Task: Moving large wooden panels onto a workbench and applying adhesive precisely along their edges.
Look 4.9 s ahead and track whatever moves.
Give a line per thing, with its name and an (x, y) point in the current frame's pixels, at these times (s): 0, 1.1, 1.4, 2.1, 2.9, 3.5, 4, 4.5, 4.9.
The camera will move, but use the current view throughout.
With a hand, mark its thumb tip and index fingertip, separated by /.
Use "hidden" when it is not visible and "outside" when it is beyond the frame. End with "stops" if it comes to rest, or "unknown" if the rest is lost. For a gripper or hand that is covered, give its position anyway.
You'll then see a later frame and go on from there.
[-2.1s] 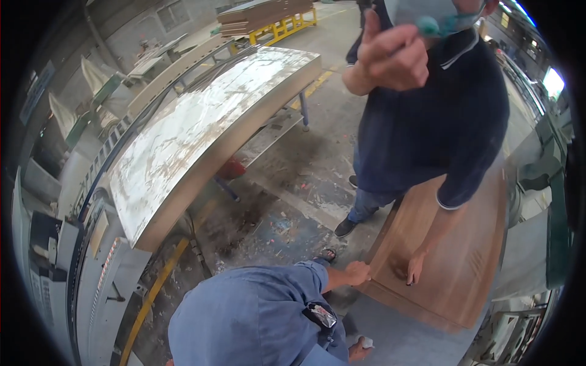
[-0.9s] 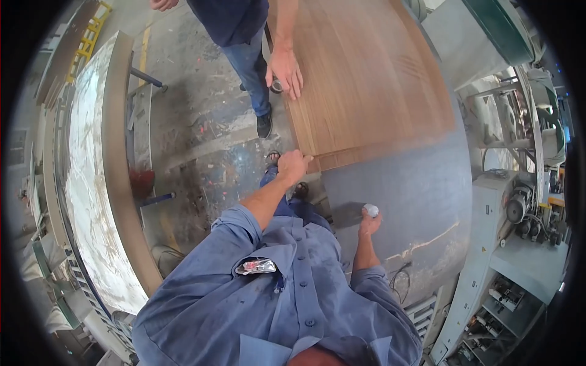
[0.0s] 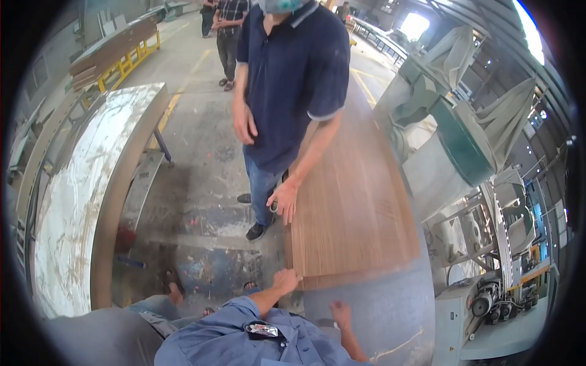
left hand: (303, 278)/(294, 278) (291, 267)/(290, 258) (289, 267)/(290, 261) (296, 273)/(291, 271) (297, 274)/(291, 272) (296, 274)/(290, 275) (295, 277)/(289, 275) (290, 281)/(289, 280) (287, 276)/(285, 275)

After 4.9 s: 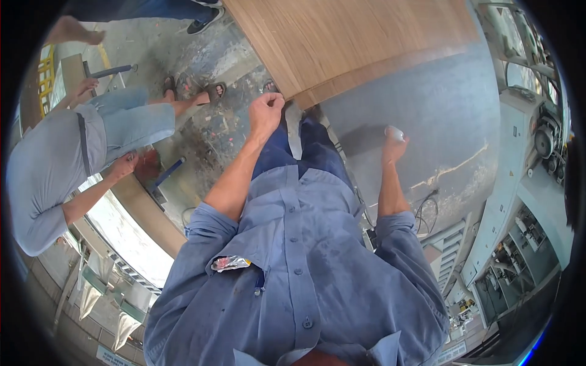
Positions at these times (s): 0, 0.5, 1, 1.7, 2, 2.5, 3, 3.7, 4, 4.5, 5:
small white plastic glue bottle: (395, 135) (309, 115) (305, 114) (306, 110) (306, 109) (308, 112) (325, 59) (319, 61) stops
left hand: (279, 99)/(278, 98) (282, 99)/(281, 97) (283, 99)/(282, 98) (281, 102)/(281, 101) (274, 103)/(276, 103) (275, 100)/(277, 97) (282, 108)/(284, 96) (285, 114)/(286, 99) stops
right hand: (387, 128)/(402, 129) (305, 125)/(313, 105) (300, 126)/(311, 111) (303, 121)/(314, 106) (304, 120)/(315, 105) (308, 124)/(317, 111) (313, 70)/(324, 52) (307, 70)/(313, 52) stops

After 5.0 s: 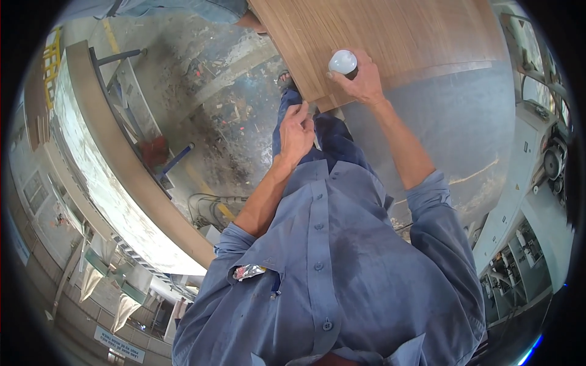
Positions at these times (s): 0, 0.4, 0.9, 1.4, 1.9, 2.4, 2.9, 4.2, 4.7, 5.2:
small white plastic glue bottle: (343, 63) (344, 62) (344, 63) (356, 87) (334, 124) (329, 122) (330, 120) (337, 119) stops
left hand: (306, 119)/(308, 103) (309, 120)/(308, 104) (310, 114)/(309, 106) (314, 114)/(294, 96) (312, 102)/(303, 76) (314, 103)/(302, 84) (314, 102)/(317, 109) stops
right hand: (331, 73)/(342, 53) (331, 74)/(343, 52) (333, 74)/(344, 52) (346, 97)/(358, 81) (325, 137)/(340, 122) (321, 134)/(335, 121) (325, 133)/(336, 119) (333, 133)/(345, 115) stops

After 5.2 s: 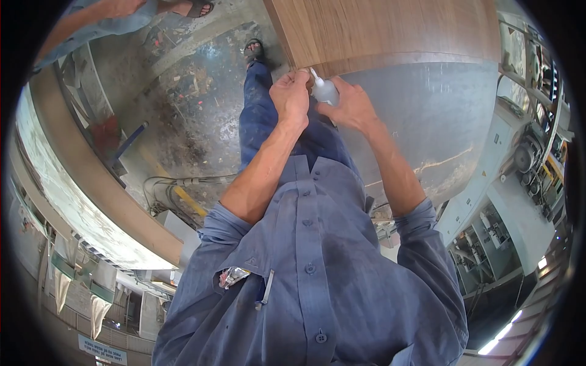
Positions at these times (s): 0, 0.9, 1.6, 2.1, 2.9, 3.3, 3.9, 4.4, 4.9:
small white plastic glue bottle: (324, 91) (330, 88) (332, 84) (333, 84) (344, 82) (356, 79) (373, 78) (380, 76) (393, 74)
right hand: (324, 107)/(334, 89) (333, 105)/(340, 83) (339, 98)/(343, 78) (341, 96)/(344, 78) (352, 93)/(354, 76) (363, 91)/(367, 75) (378, 90)/(383, 73) (386, 90)/(388, 74) (397, 87)/(400, 74)

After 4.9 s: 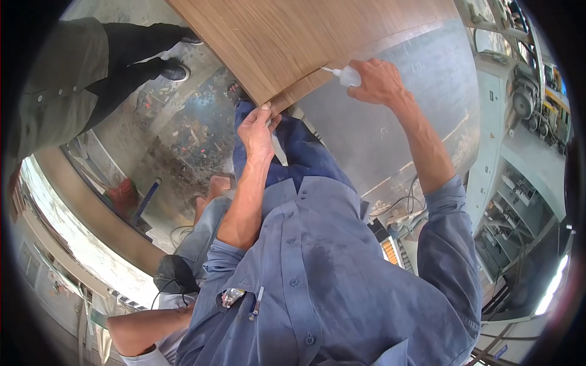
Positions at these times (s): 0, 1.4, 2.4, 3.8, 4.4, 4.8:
small white plastic glue bottle: (349, 77) (384, 111) stops
left hand: (266, 106)/(270, 106) (258, 112)/(265, 105) (254, 110)/(263, 107) (210, 119)/(219, 117) (184, 120)/(194, 117) (165, 128)/(173, 125)
right hand: (358, 88)/(357, 74) (373, 108)/(388, 107) (314, 85)/(331, 68) (261, 123)/(281, 101) (260, 116)/(271, 106) (281, 86)/(284, 92)

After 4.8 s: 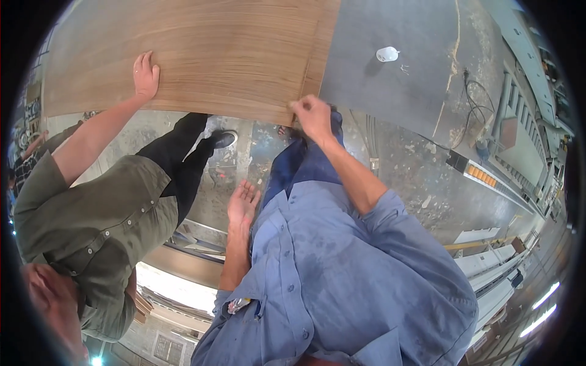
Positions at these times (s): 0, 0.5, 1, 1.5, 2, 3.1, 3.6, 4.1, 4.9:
left hand: (240, 185)/(245, 179) (239, 198)/(244, 193) (256, 206)/(263, 207) (282, 213)/(285, 215) (301, 224)/(304, 226) (299, 129)/(289, 126) (294, 123)/(294, 124) stops
right hand: (293, 104)/(300, 105) (304, 67)/(307, 75) (304, 60)/(309, 68) (298, 76)/(303, 83) (312, 26)/(313, 36) (385, 90)/(385, 91) (396, 95)/(396, 96) stops

